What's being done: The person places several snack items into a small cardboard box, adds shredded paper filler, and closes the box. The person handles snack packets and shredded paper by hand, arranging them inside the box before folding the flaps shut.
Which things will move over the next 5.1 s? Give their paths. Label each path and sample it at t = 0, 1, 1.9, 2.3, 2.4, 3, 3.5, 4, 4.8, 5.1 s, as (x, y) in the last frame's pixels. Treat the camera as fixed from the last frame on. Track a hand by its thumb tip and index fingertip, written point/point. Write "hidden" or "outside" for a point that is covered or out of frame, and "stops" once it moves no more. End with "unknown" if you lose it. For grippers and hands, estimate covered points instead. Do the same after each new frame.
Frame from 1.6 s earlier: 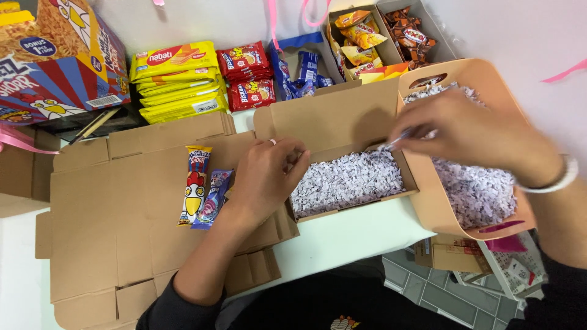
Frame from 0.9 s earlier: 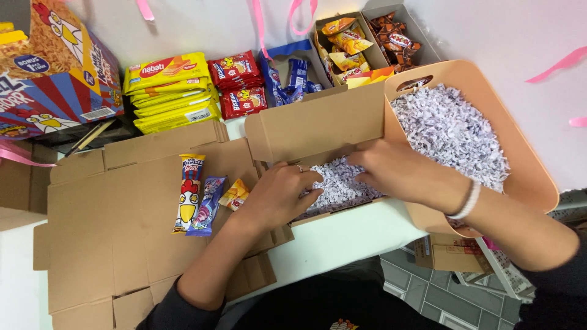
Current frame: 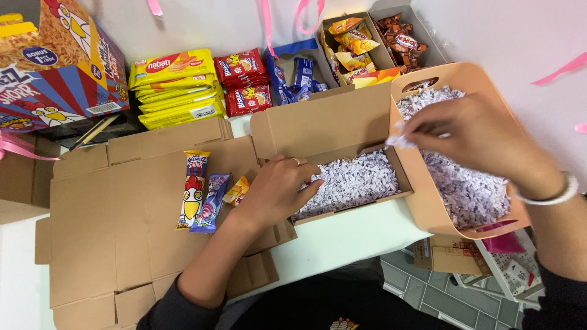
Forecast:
long snack packet with cartoon chicken: (193, 190) (193, 190) (193, 190) (193, 190) (193, 190) (193, 190) (193, 190) (193, 190) (184, 189) (230, 183)
blue-purple candy packet: (211, 203) (211, 203) (211, 203) (211, 203) (211, 203) (211, 203) (211, 203) (211, 203) (198, 202) (235, 206)
layer of shredded paper filler: (350, 182) (350, 182) (350, 182) (350, 182) (347, 180) (337, 179) (330, 183) (320, 187) (380, 162) (380, 162)
left hand: (319, 181)/(310, 182) (319, 191)/(321, 185) (320, 189)/(309, 191) (323, 193)/(315, 192) (324, 196)/(319, 191) (320, 198)/(321, 191) (310, 188)/(311, 182) (296, 184)/(296, 178) (208, 210)/(180, 181) (250, 211)/(231, 178)
right hand: (408, 141)/(404, 135) (393, 152)/(394, 154) (443, 125)/(435, 133) (383, 189)/(387, 179) (361, 188)/(360, 175) (356, 176)/(352, 168) (346, 189)/(345, 181) (334, 189)/(332, 183) (242, 221)/(236, 209) (244, 203)/(248, 162)

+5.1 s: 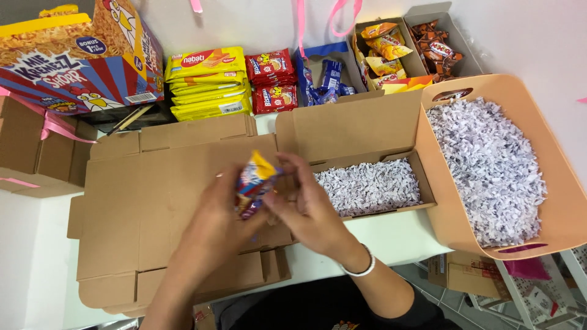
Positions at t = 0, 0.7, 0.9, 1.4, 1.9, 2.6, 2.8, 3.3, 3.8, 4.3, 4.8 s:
small cardboard box with lid: (356, 163) (356, 163) (356, 163) (356, 163) (356, 163) (356, 162) (357, 161) (358, 166) (355, 161) (272, 168) (263, 178)
long snack packet with cartoon chicken: (254, 180) (362, 173) (362, 175) (344, 179) stops
blue-purple candy packet: (257, 202) (410, 194) (384, 197) (352, 200) (246, 219) stops
small yellow snack packet: (261, 193) (261, 189) (261, 189) (279, 203) (316, 184) (412, 175) (399, 175) (397, 178) (299, 195) stops
left hand: (270, 209)/(255, 174) (348, 186)/(352, 171) (329, 185)/(342, 177) (294, 227)/(276, 173) (327, 214)/(310, 143) (334, 196)/(318, 178) (327, 228)/(292, 179) (319, 232)/(299, 160) (316, 231)/(287, 164) (231, 241)/(190, 173) (219, 248)/(169, 165)
right hand: (266, 200)/(273, 161) (416, 192)/(421, 183) (393, 197)/(393, 190) (368, 193)/(364, 182) (348, 216)/(353, 173) (402, 184)/(414, 173) (386, 182)/(400, 173) (401, 198)/(396, 192) (413, 201)/(410, 191) (371, 136)/(361, 127) (334, 139)/(348, 114)

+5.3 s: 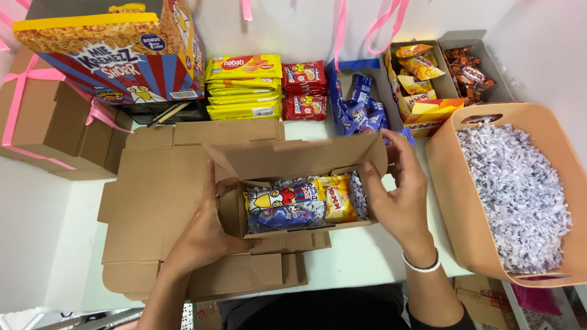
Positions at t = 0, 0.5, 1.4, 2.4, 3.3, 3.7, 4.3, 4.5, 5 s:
left hand: (256, 245)/(207, 160) (261, 244)/(219, 170) (270, 246)/(241, 191) (275, 238)/(250, 173) (279, 223)/(253, 173) (282, 227)/(252, 173) (280, 237)/(248, 167) (280, 235)/(255, 167) (271, 217)/(249, 149)
right hand: (369, 164)/(381, 132) (370, 183)/(380, 148) (363, 161)/(371, 136) (348, 219)/(356, 178) (328, 217)/(331, 203) (344, 208)/(358, 191) (339, 212)/(369, 178) (335, 213)/(358, 177) (358, 171)/(364, 139)

